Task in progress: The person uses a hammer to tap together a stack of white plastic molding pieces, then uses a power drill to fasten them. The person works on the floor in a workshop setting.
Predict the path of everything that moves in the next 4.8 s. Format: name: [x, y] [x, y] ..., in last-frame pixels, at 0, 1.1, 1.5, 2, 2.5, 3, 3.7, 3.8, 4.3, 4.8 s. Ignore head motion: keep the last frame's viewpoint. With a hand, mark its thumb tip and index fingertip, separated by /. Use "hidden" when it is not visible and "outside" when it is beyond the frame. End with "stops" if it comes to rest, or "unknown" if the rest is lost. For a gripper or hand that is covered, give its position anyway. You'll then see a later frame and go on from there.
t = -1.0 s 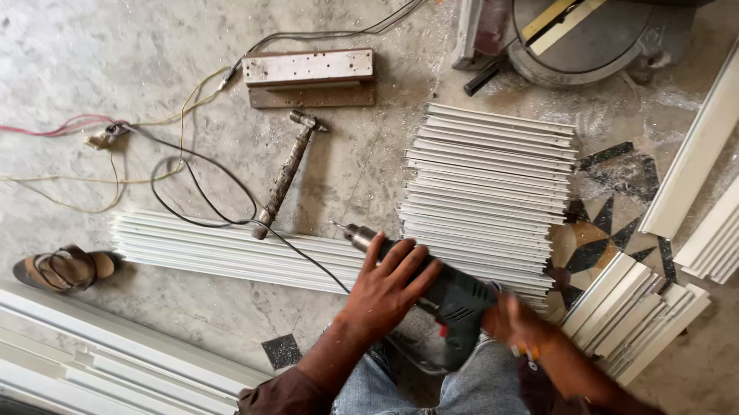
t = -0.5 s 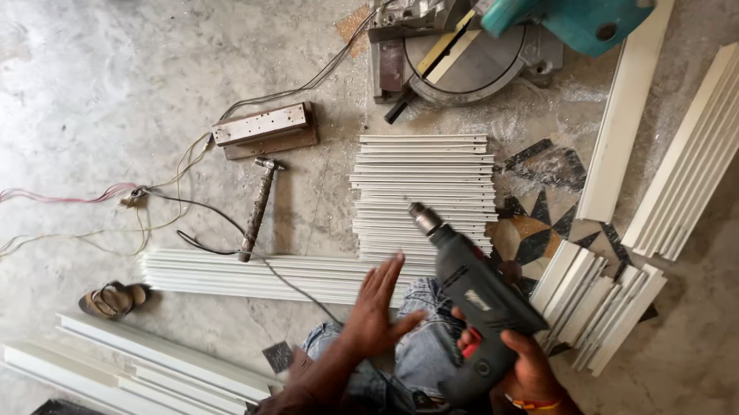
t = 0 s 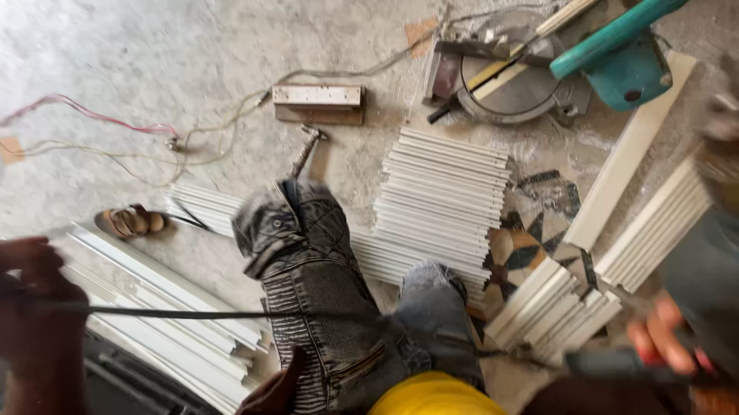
dark green power drill: [707, 271] outside [438, 7] [465, 27] [379, 28] [382, 38] [382, 41] [382, 41] [377, 44] [373, 49]
black drill power cord: [173, 312] [275, 107] [276, 128] [279, 146] [311, 126] [314, 137] [317, 140] stops
left hand: [72, 257]/[72, 251] [340, 118]/[329, 122] [348, 131]/[337, 133] [341, 139]/[328, 144] [381, 92]/[375, 109] [394, 69]/[390, 89] stops
right hand: [682, 349]/[634, 313] [458, 24]/outside [452, 41]/outside [475, 58]/[486, 14] [398, 55]/[385, 8] [401, 61]/[386, 21] [403, 63]/[384, 25] [404, 64]/[384, 26] [389, 65]/[382, 28] [388, 67]/[378, 38]

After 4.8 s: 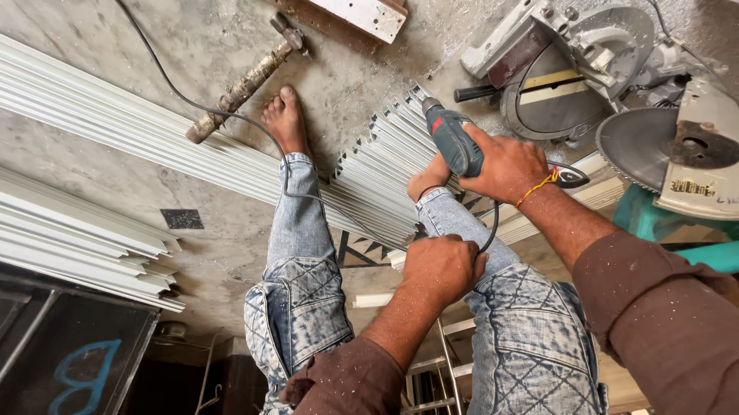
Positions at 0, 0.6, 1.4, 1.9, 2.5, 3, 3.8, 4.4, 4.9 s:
dark green power drill: [454, 141] [449, 142] [458, 155] [455, 148] [451, 154] [452, 165] [444, 162] [446, 162] [440, 173]
black drill power cord: [331, 206] [328, 209] [330, 206] [331, 206] [335, 207] [335, 204] [335, 214] [339, 213] [317, 238]
left hand: [485, 259]/[467, 264] [485, 256]/[469, 260] [484, 259]/[470, 263] [486, 260]/[471, 266] [484, 258]/[467, 263] [481, 266]/[465, 267] [482, 263]/[467, 266] [486, 258]/[469, 263] [456, 254]/[440, 234]
right hand: [463, 185]/[468, 126] [459, 190]/[461, 127] [468, 202]/[473, 137] [465, 195]/[472, 135] [459, 205]/[460, 143] [464, 218]/[465, 158] [454, 205]/[456, 149] [450, 203]/[457, 146] [448, 215]/[451, 152]

